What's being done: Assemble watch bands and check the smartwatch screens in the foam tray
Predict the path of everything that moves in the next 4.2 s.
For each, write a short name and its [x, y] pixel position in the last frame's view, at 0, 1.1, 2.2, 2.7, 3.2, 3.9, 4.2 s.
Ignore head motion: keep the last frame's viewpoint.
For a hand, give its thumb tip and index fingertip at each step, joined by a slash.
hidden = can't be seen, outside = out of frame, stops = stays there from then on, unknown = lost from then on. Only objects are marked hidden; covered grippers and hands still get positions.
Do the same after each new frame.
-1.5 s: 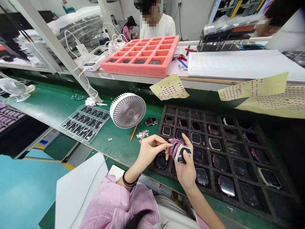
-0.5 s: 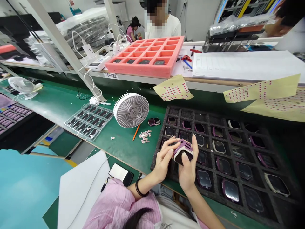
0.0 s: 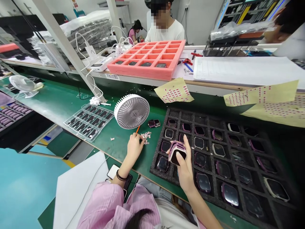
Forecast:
stack of purple smartwatch cases: [177, 150] [184, 151] [184, 149] [184, 149] [185, 149] [193, 150] [203, 148]
white smartwatch case: [178, 156] [186, 158] [187, 154] [186, 155] [186, 155] [193, 157] [198, 151]
left hand: [144, 139]/[143, 140] [175, 147]/[179, 144] [149, 138]/[150, 138] [178, 147]/[178, 146] [178, 148]/[180, 148] [181, 154]/[189, 150] [195, 159]/[207, 140]
right hand: [177, 152]/[185, 136] [185, 155]/[193, 139] [187, 150]/[194, 136] [186, 151]/[194, 137] [186, 153]/[195, 138] [194, 152]/[205, 138] [192, 147]/[210, 129]

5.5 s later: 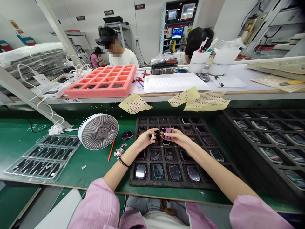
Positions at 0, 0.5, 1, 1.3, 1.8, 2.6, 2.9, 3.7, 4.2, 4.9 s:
stack of purple smartwatch cases: [168, 133] [166, 130] [167, 130] [166, 130] [154, 119] [156, 120] [160, 119] hidden hidden hidden
left hand: [156, 132]/[157, 130] [157, 140]/[155, 136] [154, 135]/[151, 138] [147, 121]/[148, 118] [145, 121]/[146, 119] [151, 125]/[153, 114] [162, 124]/[164, 114] [163, 120]/[165, 117] [184, 122]/[188, 116] [201, 116]/[205, 111]
right hand: [164, 135]/[163, 129] [162, 131]/[162, 126] [162, 132]/[162, 127] [161, 131]/[162, 126] [148, 120]/[150, 117] [151, 120]/[152, 118] [161, 114]/[160, 117] [167, 126]/[167, 120] [181, 158]/[176, 146] [184, 162]/[178, 150]

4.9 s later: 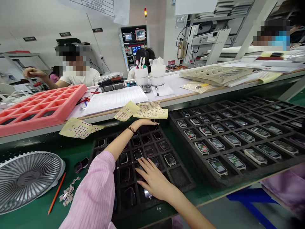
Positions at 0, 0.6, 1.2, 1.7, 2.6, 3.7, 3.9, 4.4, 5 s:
white smartwatch case with yellow tab: hidden [155, 126] [153, 126] [155, 127] [162, 135] [137, 155] [121, 178] [108, 187] [92, 198]
left hand: [156, 124]/[158, 119] [153, 130]/[159, 126] [151, 130]/[156, 125] [151, 130]/[158, 126] [159, 140]/[162, 134] [136, 159]/[139, 144] [115, 180]/[124, 162] [94, 215]/[92, 184] [73, 204]/[73, 205]

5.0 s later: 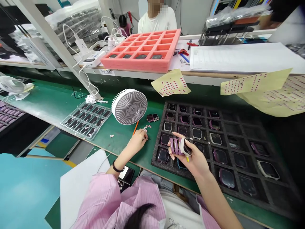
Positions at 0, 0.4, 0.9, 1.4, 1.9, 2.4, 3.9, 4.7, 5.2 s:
stack of purple smartwatch cases: [175, 146] [179, 148] [180, 151] [170, 166] [169, 160] [172, 149] [178, 144] [171, 138] [178, 140]
white smartwatch case with yellow tab: [185, 148] [190, 148] [189, 152] [179, 170] [179, 161] [181, 152] [180, 154] [175, 148] [179, 153]
left hand: [147, 138]/[148, 139] [169, 150]/[175, 150] [171, 157]/[176, 161] [169, 171]/[166, 163] [142, 134]/[141, 134] [159, 141]/[157, 137] [144, 140]/[144, 139] [152, 137]/[151, 136] [175, 146]/[175, 144]
right hand: [183, 140]/[174, 134] [187, 140]/[174, 133] [185, 146]/[172, 135] [174, 162]/[165, 147] [175, 154]/[169, 138] [179, 145]/[175, 128] [180, 149]/[193, 129] [176, 142]/[185, 123] [181, 149]/[195, 128]

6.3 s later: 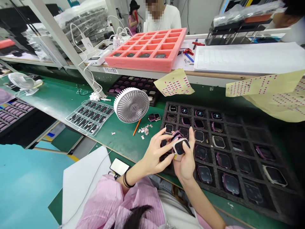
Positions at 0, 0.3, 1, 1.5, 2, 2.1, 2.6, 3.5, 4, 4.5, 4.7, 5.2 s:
stack of purple smartwatch cases: [177, 139] [175, 141] [182, 140] [184, 139] [182, 143] [182, 143] [197, 140] [201, 127] [207, 130] [208, 135] [210, 131] [209, 131]
white smartwatch case with yellow tab: [181, 147] [181, 147] [178, 152] [183, 149] [186, 146] [186, 147] [198, 146] [198, 132] [197, 128] [197, 133] [190, 126] [189, 126]
left hand: [173, 155]/[181, 142] [144, 137]/[144, 135] [178, 142]/[180, 137] [185, 159]/[188, 141] [184, 158]/[190, 134] [186, 155]/[195, 133] [193, 147]/[202, 136] [197, 138]/[206, 127] [206, 140]/[212, 123] [206, 147]/[214, 129] [203, 141]/[198, 123] [189, 125]/[196, 121]
right hand: [182, 141]/[190, 128] [181, 141]/[186, 128] [178, 148]/[196, 132] [184, 145]/[197, 131] [186, 138]/[192, 127] [186, 138]/[192, 126] [194, 132]/[198, 120] [195, 129]/[201, 115] [206, 129]/[199, 124] [201, 135]/[198, 131] [206, 130]/[201, 128] [203, 129]/[200, 126]

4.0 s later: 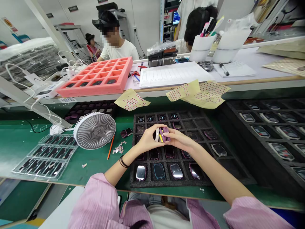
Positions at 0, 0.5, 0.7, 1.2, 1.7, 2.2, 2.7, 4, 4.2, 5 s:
stack of purple smartwatch cases: [165, 134] [167, 138] [167, 135] [168, 134] [168, 135] [173, 130] [201, 113] [200, 114] [204, 113] hidden
white smartwatch case with yellow tab: [158, 135] [159, 139] [153, 135] [153, 135] [151, 138] [148, 138] [177, 118] hidden hidden hidden
left hand: [167, 143]/[167, 127] [169, 149]/[170, 132] [165, 145]/[159, 130] [152, 134]/[157, 129] [151, 138]/[155, 132] [149, 138]/[153, 131] [178, 120]/[182, 115] [202, 121]/[205, 110] [200, 118]/[200, 109] [189, 127]/[189, 122]
right hand: [163, 134]/[159, 130] [161, 140]/[160, 137] [163, 135]/[161, 133] [163, 134]/[162, 132] [165, 135]/[164, 132] [168, 129]/[168, 126] [195, 112]/[197, 111] [198, 110]/[196, 112] [212, 107]/[206, 111] [194, 117]/[191, 112]

